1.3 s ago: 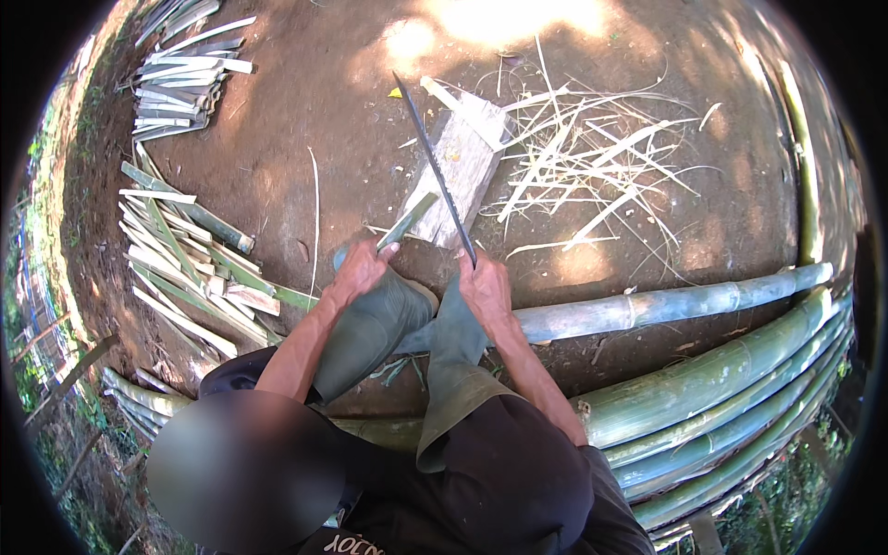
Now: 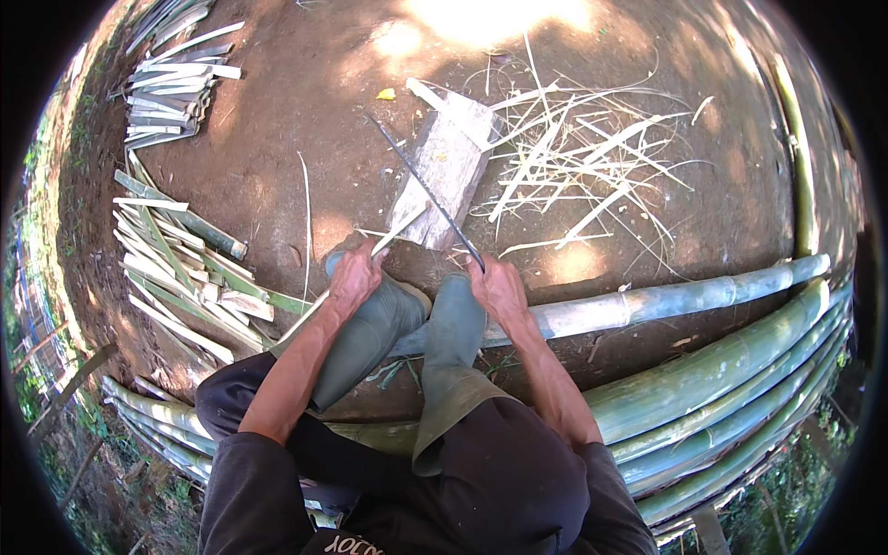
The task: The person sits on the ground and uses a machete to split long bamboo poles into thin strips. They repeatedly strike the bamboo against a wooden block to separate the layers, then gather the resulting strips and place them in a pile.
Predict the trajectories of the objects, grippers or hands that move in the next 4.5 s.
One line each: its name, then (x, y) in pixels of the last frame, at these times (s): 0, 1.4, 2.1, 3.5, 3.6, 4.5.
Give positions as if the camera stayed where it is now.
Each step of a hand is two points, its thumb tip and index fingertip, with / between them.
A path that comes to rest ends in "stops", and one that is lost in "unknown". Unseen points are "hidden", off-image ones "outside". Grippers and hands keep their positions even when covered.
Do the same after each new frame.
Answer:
flat bamboo strip: (386, 240) (383, 242) (384, 242) (376, 256) (374, 256) (362, 256)
left hand: (383, 253)/(372, 250) (382, 254)/(376, 251) (383, 252)/(376, 250) (376, 275)/(363, 257) (368, 286)/(359, 271) (339, 305)/(333, 283)
right hand: (471, 260)/(478, 267) (469, 254)/(478, 261) (467, 258)/(477, 262) (464, 261)/(465, 279) (465, 260)/(466, 278) (470, 278)/(473, 269)

